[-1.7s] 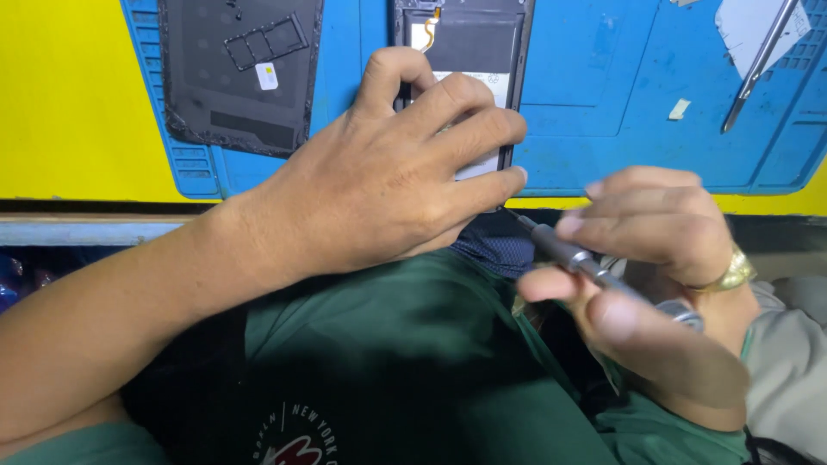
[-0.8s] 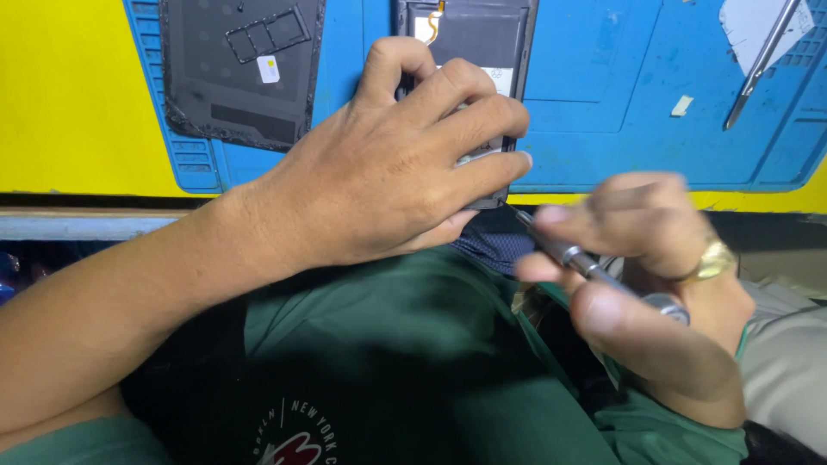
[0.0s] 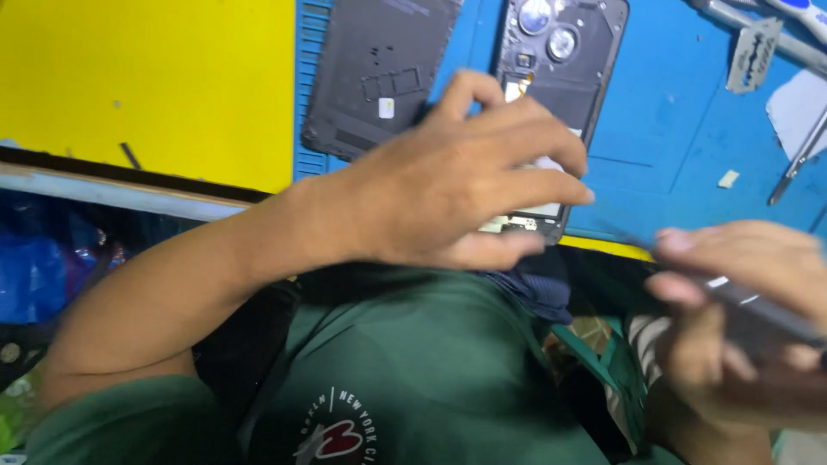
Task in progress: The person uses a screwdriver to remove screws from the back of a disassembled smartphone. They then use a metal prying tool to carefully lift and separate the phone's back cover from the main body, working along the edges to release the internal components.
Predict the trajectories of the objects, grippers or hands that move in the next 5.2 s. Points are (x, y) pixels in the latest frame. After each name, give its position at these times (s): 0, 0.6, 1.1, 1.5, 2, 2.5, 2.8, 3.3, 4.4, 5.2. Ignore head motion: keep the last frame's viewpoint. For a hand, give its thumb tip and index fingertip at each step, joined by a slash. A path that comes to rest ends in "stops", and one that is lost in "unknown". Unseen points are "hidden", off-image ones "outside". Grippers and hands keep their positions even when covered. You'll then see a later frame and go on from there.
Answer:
silver precision screwdriver: (730, 294) (749, 212) (643, 295) (638, 300) (622, 308) (618, 285) (618, 285) (611, 282) (552, 298) (649, 306)
left hand: (539, 235)/(578, 200) (340, 21)/(346, 70) (521, 236)/(512, 216) (533, 236)/(528, 228) (525, 239)/(539, 234) (514, 161)/(513, 160) (495, 200)/(498, 185) (407, 35)/(406, 28) (458, 197)/(465, 189) (526, 229)/(522, 221)
right hand: (676, 250)/(672, 250) (699, 202)/outside (607, 288)/(749, 330) (633, 294)/(623, 265) (640, 318)/(580, 259) (569, 287)/(659, 308) (577, 284)/(632, 309) (581, 284)/(630, 303) (568, 264)/(506, 313) (593, 276)/(723, 347)

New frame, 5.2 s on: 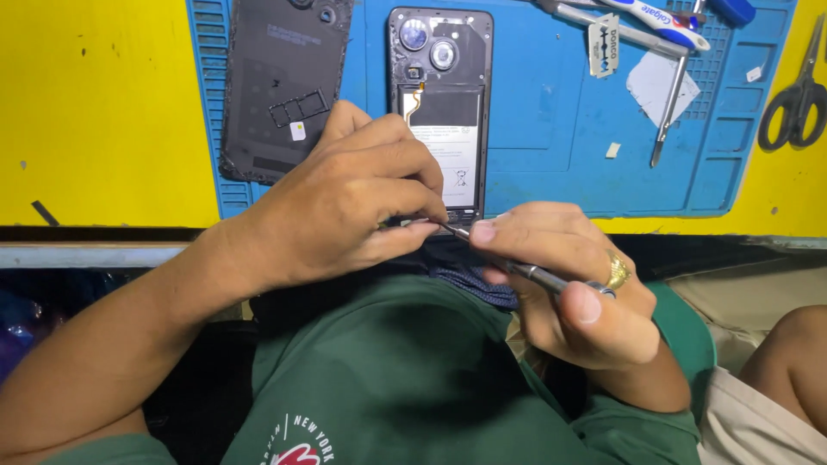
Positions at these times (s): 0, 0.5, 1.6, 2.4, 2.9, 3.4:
silver precision screwdriver: (527, 270) (481, 262) (466, 252) (471, 257) (457, 263) (443, 256)
left hand: (441, 225)/(434, 219) (421, 231)/(422, 228) (253, 55)/(251, 82) (262, 69)/(241, 61) (399, 216)/(391, 206) (396, 210)/(387, 210)
right hand: (494, 255)/(562, 289) (493, 282)/(466, 241) (463, 262)/(463, 256) (453, 254)/(452, 267) (441, 248)/(462, 284) (458, 263)/(451, 260)

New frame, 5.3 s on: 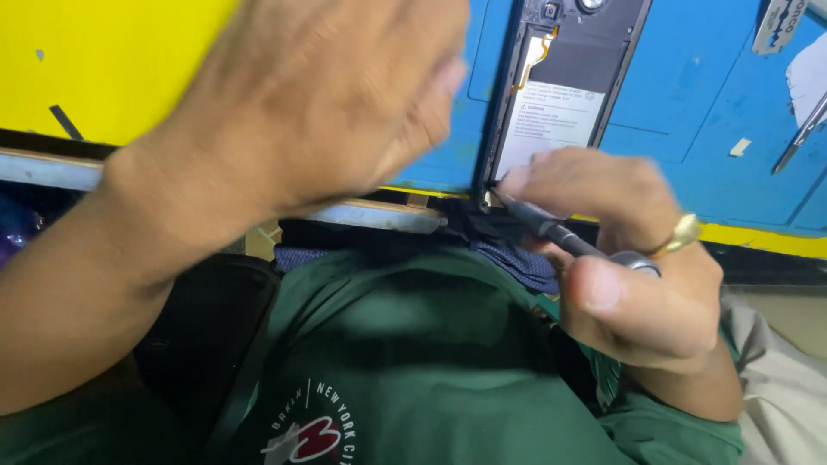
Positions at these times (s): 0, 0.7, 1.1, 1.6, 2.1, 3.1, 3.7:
silver precision screwdriver: (566, 238) (564, 241) (595, 272) (561, 285) (565, 268) (547, 259) (606, 201)
left hand: (470, 86)/(441, 75) (481, 180)/(468, 167) (480, 191)/(466, 189) (464, 197)/(464, 197) (489, 169)/(485, 174) (477, 193)/(485, 180) (498, 200)/(501, 189)
right hand: (556, 260)/(568, 265) (528, 221)/(595, 263) (550, 259)/(578, 249) (575, 327)/(526, 233) (555, 313)/(531, 234) (521, 278)/(513, 241) (576, 199)/(727, 189)

